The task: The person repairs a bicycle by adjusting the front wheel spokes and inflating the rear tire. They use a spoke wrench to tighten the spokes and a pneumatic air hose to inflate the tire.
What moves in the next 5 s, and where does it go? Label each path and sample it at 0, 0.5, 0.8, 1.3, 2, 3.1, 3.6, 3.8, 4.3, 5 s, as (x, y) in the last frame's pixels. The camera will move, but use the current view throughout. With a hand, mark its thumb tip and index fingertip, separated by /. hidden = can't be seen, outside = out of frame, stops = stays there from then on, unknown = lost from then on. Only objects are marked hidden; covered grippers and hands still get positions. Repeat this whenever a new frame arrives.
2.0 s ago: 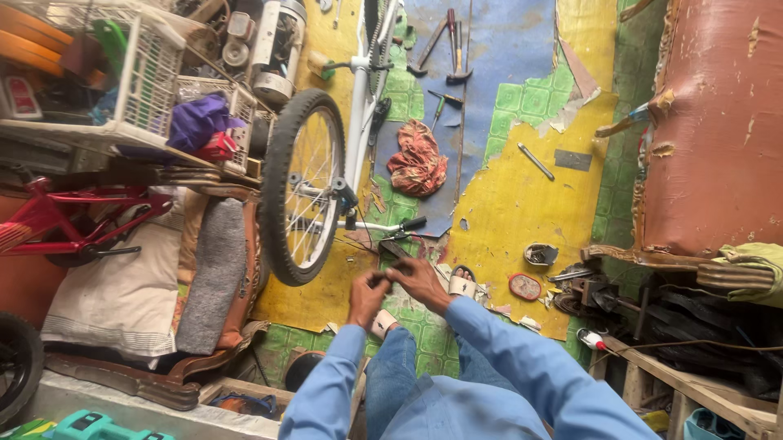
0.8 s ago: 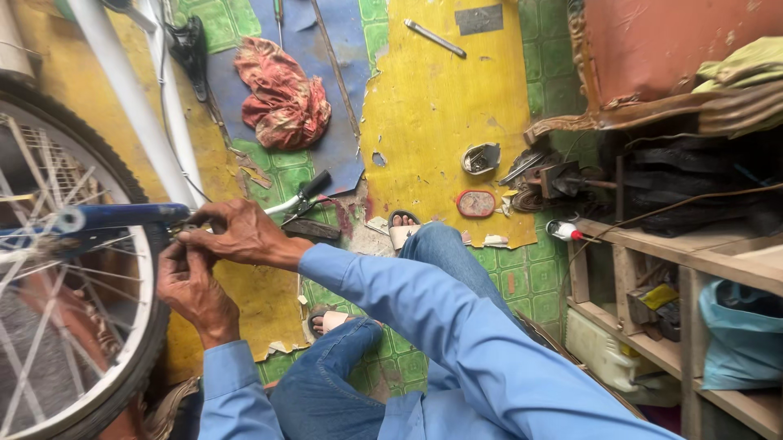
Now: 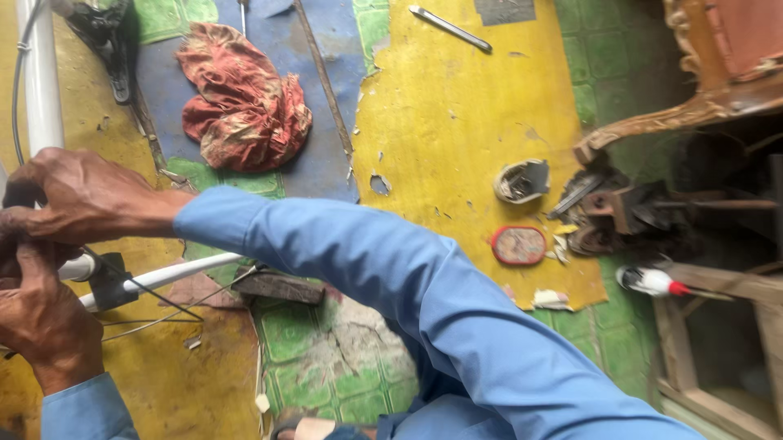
small dark spoke wrench: outside (64, 248) (113, 223) (124, 216) (110, 222) outside outside outside outside outside
left hand: (25, 243)/(47, 223) (77, 261)/(81, 261) (120, 235)/(119, 235) (133, 228)/(129, 229) (116, 232)/(117, 230) outside outside outside outside outside
right hand: outside/(13, 203) (440, 148)/(437, 133) (525, 173)/(532, 167) (534, 174)/(535, 174) (521, 169)/(530, 167) outside outside outside outside outside

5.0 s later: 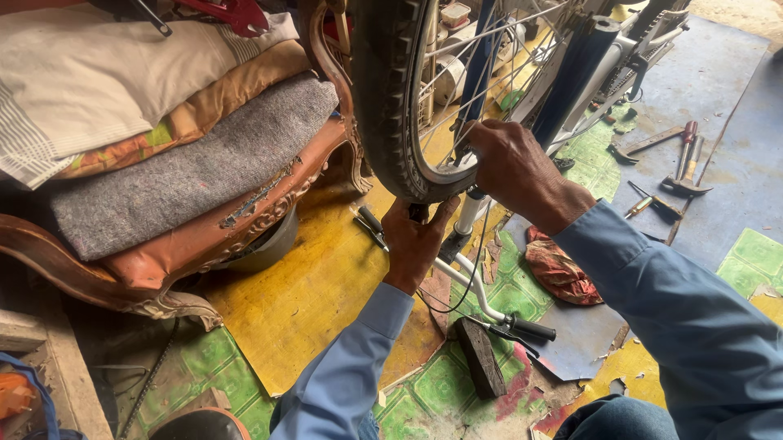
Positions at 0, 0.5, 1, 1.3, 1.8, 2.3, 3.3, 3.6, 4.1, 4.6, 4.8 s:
front bicycle wheel: (453, 71) (454, 75) (450, 76) (447, 79) (443, 77) (443, 77) outside outside outside stops
small dark spoke wrench: (418, 213) (418, 213) (418, 214) (419, 216) (473, 236) (512, 149) (490, 136) (485, 131) (481, 123) (485, 122) (478, 122)
left hand: (455, 203)/(441, 189) (454, 202)/(441, 188) (455, 202)/(442, 190) (455, 207)/(424, 188) (448, 211)/(468, 210) (392, 178)/(394, 168) (423, 177)/(432, 147) (413, 153)/(432, 137) (414, 150)/(435, 135) (413, 142)/(434, 135) (411, 144)/(431, 134)
right hand: (484, 148)/(461, 141) (469, 148)/(459, 147) (479, 150)/(466, 143) (491, 153)/(475, 147) (476, 243)/(467, 229) (489, 145)/(490, 129) (466, 129)/(466, 115) (461, 130)/(465, 125) (464, 127)/(460, 123) (466, 130)/(464, 122) (460, 125)/(472, 129)

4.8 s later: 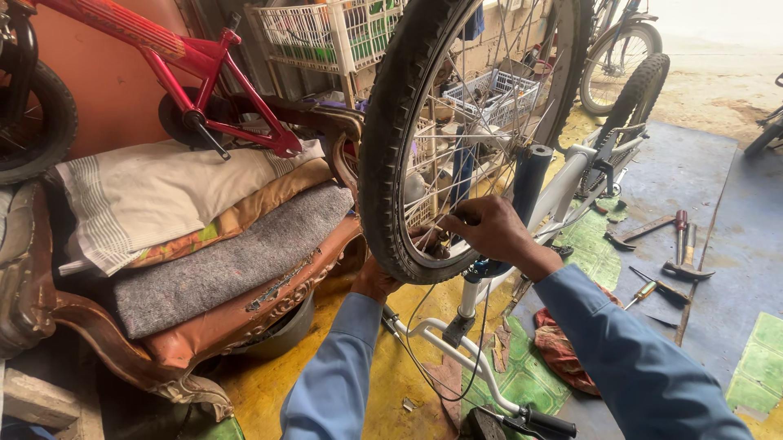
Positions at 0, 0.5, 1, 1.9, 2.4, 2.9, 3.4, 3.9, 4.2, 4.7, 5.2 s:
front bicycle wheel: (477, 125) (476, 124) (475, 125) (475, 127) (472, 131) (469, 132) (472, 134) (470, 135) (470, 136) stops
left hand: (409, 236)/(426, 228) (413, 236)/(432, 227) (411, 233)/(432, 227) (408, 232)/(426, 229) (404, 237)/(425, 232) (402, 226)/(426, 228) (405, 229)/(425, 226) (444, 294)/(415, 264) (435, 276)/(425, 271) stops

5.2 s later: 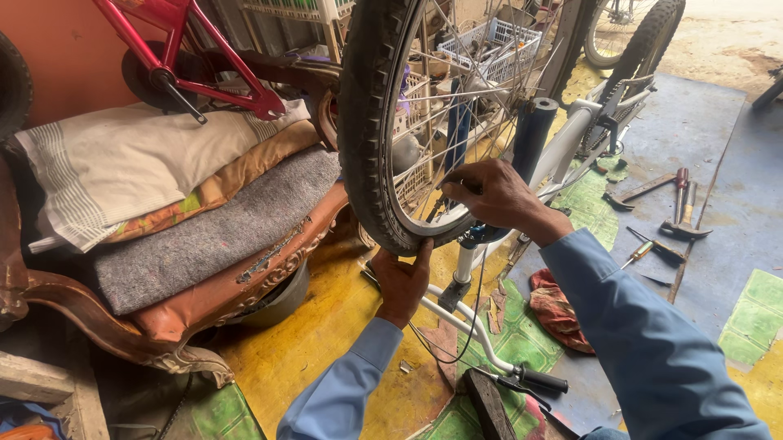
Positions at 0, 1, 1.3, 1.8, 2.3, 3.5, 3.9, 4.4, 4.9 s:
front bicycle wheel: (465, 95) (451, 99) (449, 99) (454, 101) (444, 101) (444, 147) stops
small dark spoke wrench: (458, 183) (452, 186) (447, 185) (479, 184) (502, 204) outside hidden outside outside
left hand: (431, 243)/(423, 237) (434, 246)/(425, 235) (435, 246)/(422, 235) (440, 249)/(427, 236) (414, 237)/(394, 222) outside unknown
right hand: (446, 189)/(446, 183) (443, 185)/(454, 195) (443, 182)/(456, 193) (482, 174)/(478, 180) (483, 195)/(483, 203) outside unknown

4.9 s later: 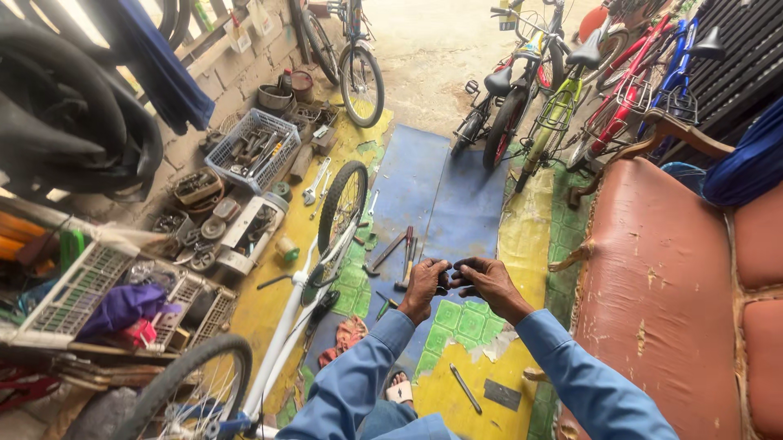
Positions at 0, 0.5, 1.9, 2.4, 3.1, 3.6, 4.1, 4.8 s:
small dark spoke wrench: (447, 279) (457, 208) (450, 42) (415, 16) (340, 21) hidden hidden hidden
left hand: (446, 262)/(448, 268) (457, 193)/(461, 197) (446, 32)/(447, 34) (406, 7)/(409, 9) (330, 15)/(334, 17) (299, 61)/(303, 64) (297, 89)/(305, 94) (331, 159)/(342, 167)
right hand: (462, 266)/(455, 267) (474, 185)/(474, 193) (450, 19)/(446, 25) outside/(409, 2) (332, 2)/(331, 5) (297, 53)/(294, 59) (292, 76)/(294, 82) (315, 146)/(316, 149)

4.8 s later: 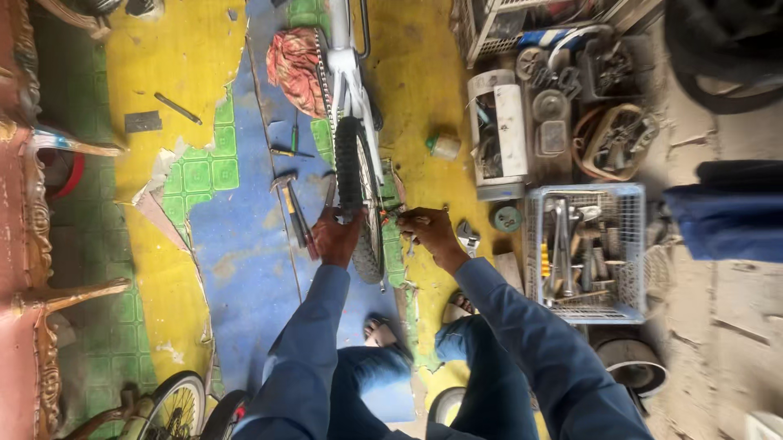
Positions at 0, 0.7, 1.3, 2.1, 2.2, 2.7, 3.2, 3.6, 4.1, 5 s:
left hand: (364, 213)/(343, 214) (343, 179)/(335, 188) (373, 237)/(354, 239) (375, 250)/(368, 247) (371, 242)/(365, 238) (365, 214)/(357, 229) (338, 237)/(346, 236) (368, 254)/(368, 248) (367, 256)/(369, 251) (361, 247)/(363, 243)
right hand: (404, 222)/(402, 221) (404, 206)/(396, 200) (404, 212)/(399, 209) (387, 236)/(386, 235) (387, 235)/(385, 234) (386, 239)/(385, 236) (380, 242)/(379, 239) (382, 243)/(381, 242) (379, 252)/(377, 251) (380, 257)/(375, 255)

